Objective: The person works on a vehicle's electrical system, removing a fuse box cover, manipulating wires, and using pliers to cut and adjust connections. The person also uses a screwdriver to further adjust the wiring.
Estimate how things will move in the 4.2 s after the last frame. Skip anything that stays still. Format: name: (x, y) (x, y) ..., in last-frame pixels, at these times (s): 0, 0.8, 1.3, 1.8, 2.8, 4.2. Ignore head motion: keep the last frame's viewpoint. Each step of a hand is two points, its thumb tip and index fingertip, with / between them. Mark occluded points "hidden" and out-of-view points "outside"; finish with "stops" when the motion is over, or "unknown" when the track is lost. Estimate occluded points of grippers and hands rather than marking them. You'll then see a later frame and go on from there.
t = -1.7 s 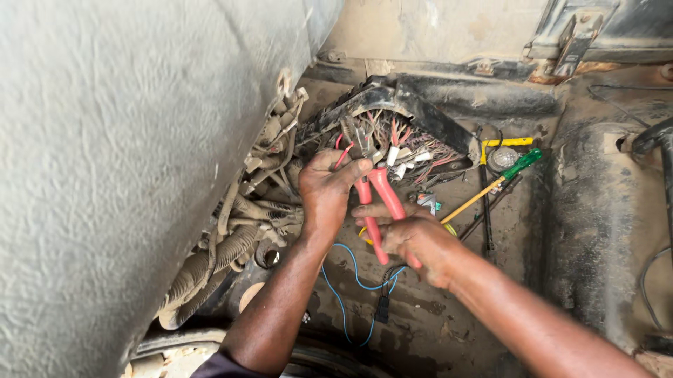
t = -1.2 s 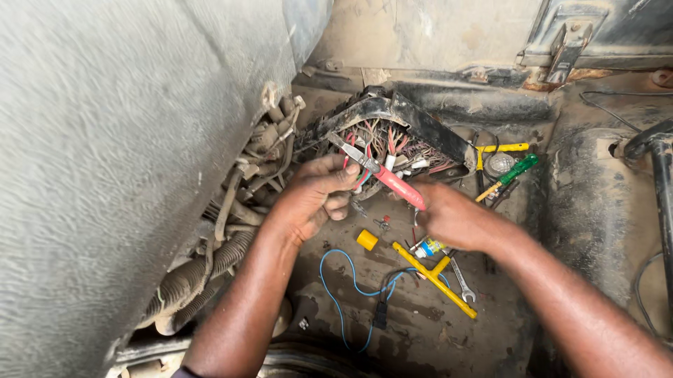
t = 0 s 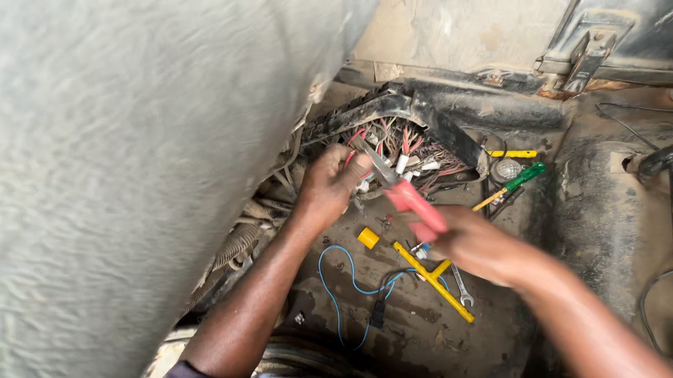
red-handled pliers: (403, 193) (424, 191) (429, 186) (425, 179) (451, 168) (425, 178)
red harness wires: (353, 147) (362, 139) (360, 146) (355, 145) (362, 135) (371, 160)
left hand: (371, 164)/(364, 166) (365, 160)/(365, 143) (393, 169)/(363, 174) (386, 158)/(355, 177) (363, 151)/(365, 141) (370, 180)/(374, 159)
right hand: (431, 249)/(414, 226) (458, 237)/(435, 213) (463, 217)/(456, 187) (462, 213)/(461, 189) (519, 194)/(514, 171) (454, 221)/(446, 209)

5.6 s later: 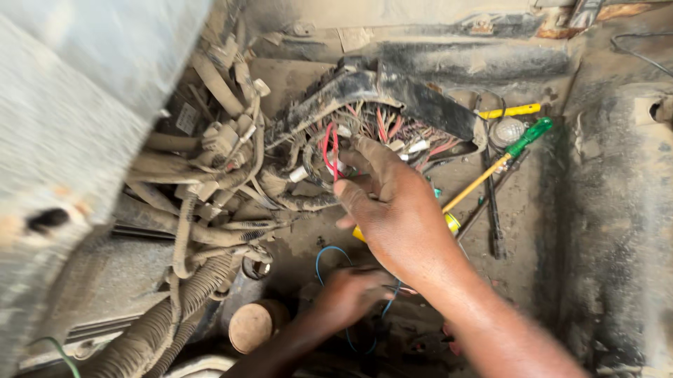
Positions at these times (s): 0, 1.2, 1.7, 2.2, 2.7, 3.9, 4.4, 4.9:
long screwdriver with green handle and yellow shaft: (490, 172) (490, 172) (490, 172) (490, 172) (490, 172) (490, 172) (503, 190) (496, 198)
red harness wires: (331, 152) (358, 164) (359, 160) (366, 163) (350, 139) (354, 166) (349, 162) (349, 162)
black relay connector with short wires: hidden (359, 264) (316, 222) (359, 246) hidden (364, 317) stops
left hand: (383, 295)/(386, 281) (357, 165)/(361, 161) (326, 157)/(326, 150) (361, 155)/(367, 159) (351, 135)/(356, 141) (434, 215)/(441, 208) (472, 221)/(476, 211) (471, 215)/(492, 199)
right hand: (342, 186)/(356, 142) (373, 174)/(364, 177) (383, 150)/(370, 155) (387, 153)/(372, 156) (360, 159)/(372, 140) (367, 160)/(359, 160) (560, 105)/(564, 100) unknown

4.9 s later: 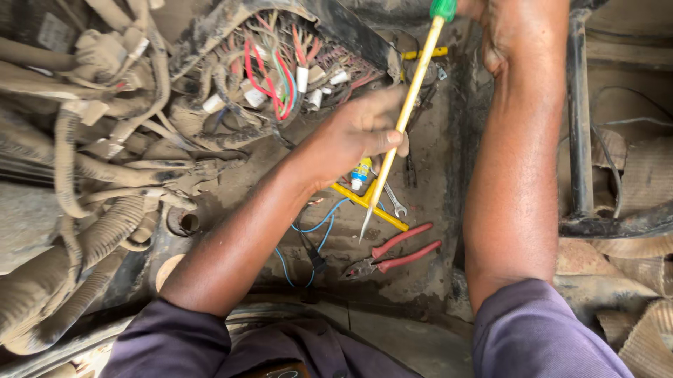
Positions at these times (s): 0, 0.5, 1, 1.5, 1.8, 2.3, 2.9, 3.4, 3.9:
long screwdriver with green handle and yellow shaft: (411, 97) (164, 250) (115, 201) (226, 102) (222, 102) (221, 101) (204, 79) (202, 81) (223, 93)
red harness wires: (263, 78) (263, 78) (253, 59) (261, 58) (256, 51) (255, 51) (246, 29) (253, 42) (249, 41)
left hand: (395, 138)/(415, 122) (230, 237)/(230, 219) (192, 131)/(181, 89) (228, 123)/(242, 82) (224, 129)/(238, 85) (223, 126)/(236, 80) (226, 80)/(224, 51) (234, 101)/(227, 62) (249, 103)/(242, 68)

